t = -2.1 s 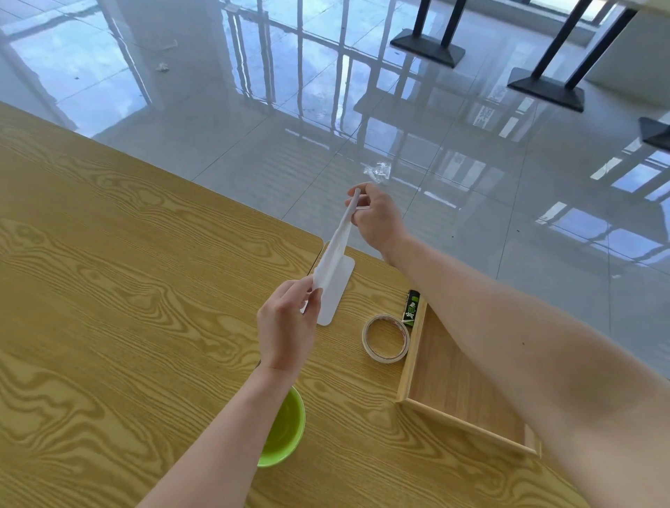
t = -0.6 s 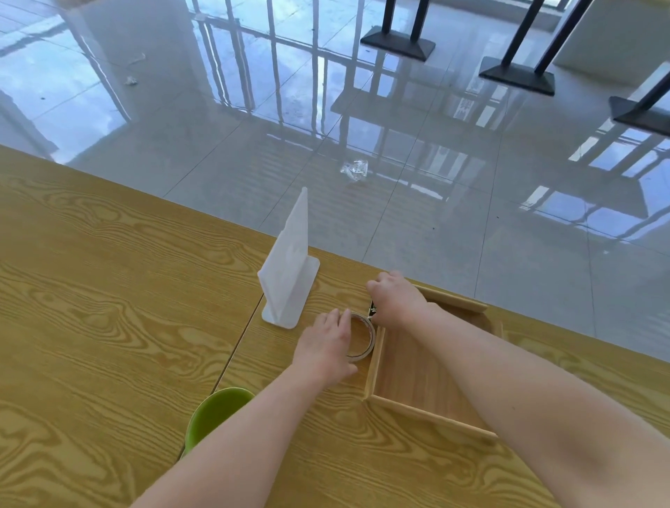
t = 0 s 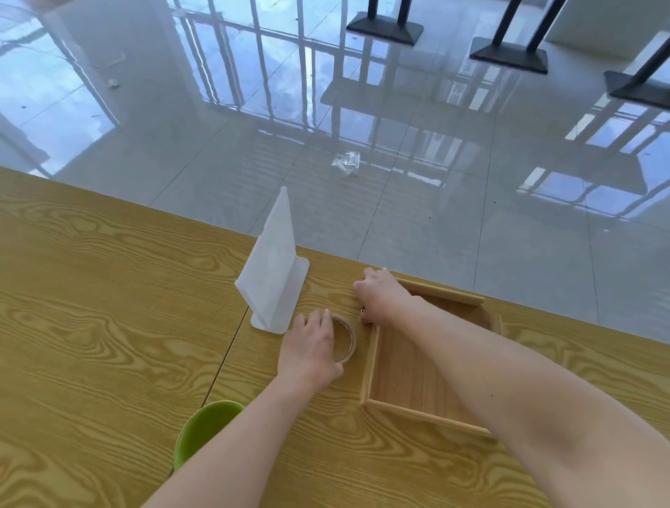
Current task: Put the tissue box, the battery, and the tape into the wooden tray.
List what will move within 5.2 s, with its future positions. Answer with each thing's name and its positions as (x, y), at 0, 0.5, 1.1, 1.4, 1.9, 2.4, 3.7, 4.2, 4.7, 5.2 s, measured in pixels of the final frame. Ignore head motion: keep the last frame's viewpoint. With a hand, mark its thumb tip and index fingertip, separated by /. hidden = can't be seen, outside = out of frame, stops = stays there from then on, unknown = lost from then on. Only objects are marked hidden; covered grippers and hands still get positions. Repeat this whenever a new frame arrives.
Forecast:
black and green battery: (363, 308) (368, 303) (407, 340) (428, 328) stops
roll of tape: (333, 339) (325, 343) (346, 348) (369, 347) (446, 338) (434, 334) (419, 313) (350, 291) stops
square wooden tray: (430, 355) (430, 355) (430, 355) (430, 355) (430, 355) (430, 355) (430, 355) (434, 353) (418, 348) (372, 329)
left hand: (341, 360)/(326, 305) (339, 361)/(311, 304) (362, 369)/(332, 307) (378, 368)/(354, 304) (402, 359)/(381, 308) (393, 360)/(368, 319) (385, 366)/(370, 324) (371, 358)/(368, 336) (349, 365)/(353, 367) (305, 347)/(310, 349)
right hand: (363, 313)/(362, 299) (359, 311)/(370, 295) (390, 342)/(389, 306) (408, 324)/(411, 318) (466, 341)/(467, 329) (432, 339)/(452, 319) (407, 330)/(400, 305) (499, 381)/(513, 360) (490, 387)/(481, 381) (437, 358)/(435, 341)

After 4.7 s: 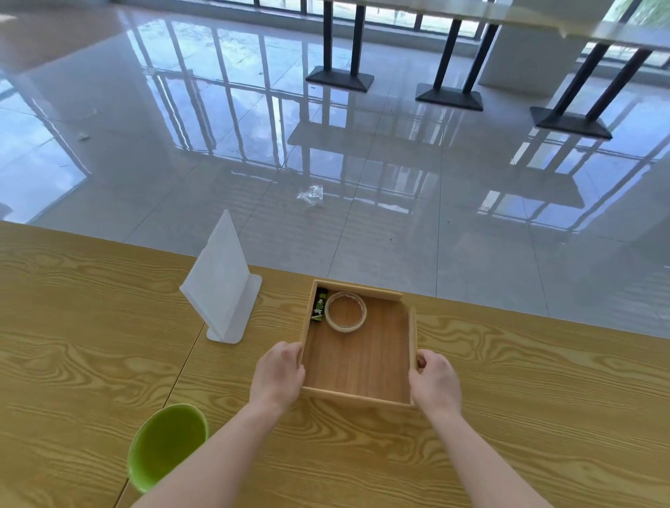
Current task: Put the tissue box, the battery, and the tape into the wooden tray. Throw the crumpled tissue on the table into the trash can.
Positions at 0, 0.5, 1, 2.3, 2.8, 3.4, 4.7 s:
square wooden tray: (359, 344) (318, 331) (307, 331) (307, 332) (307, 332) (308, 325) (308, 325)
left hand: (294, 362)/(299, 364) (255, 350)/(259, 351) (241, 348)/(245, 337) (239, 348)/(243, 340) (258, 349)/(254, 321) (303, 371)/(293, 326) outside
right hand: (419, 369)/(413, 365) (374, 349)/(373, 336) (359, 350)/(360, 337) (356, 353)/(362, 335) (355, 349)/(365, 331) (366, 370)/(378, 343) outside

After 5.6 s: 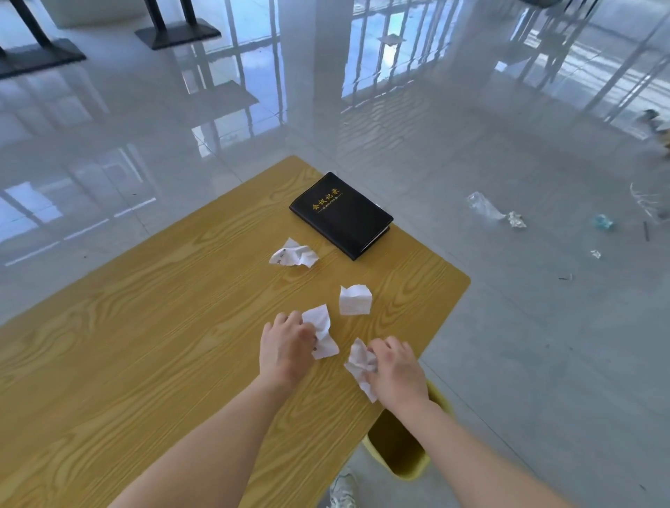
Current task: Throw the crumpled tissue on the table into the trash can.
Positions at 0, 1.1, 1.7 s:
creased white tissue: (318, 332) (417, 442) (391, 453)
crumpled white tissue: (362, 368) (475, 431) (432, 439)
left hand: (308, 337)/(312, 340) (427, 455)/(430, 459) (397, 452)/(396, 451)
right hand: (362, 369)/(370, 355) (467, 425)/(467, 423) (431, 433)/(435, 435)

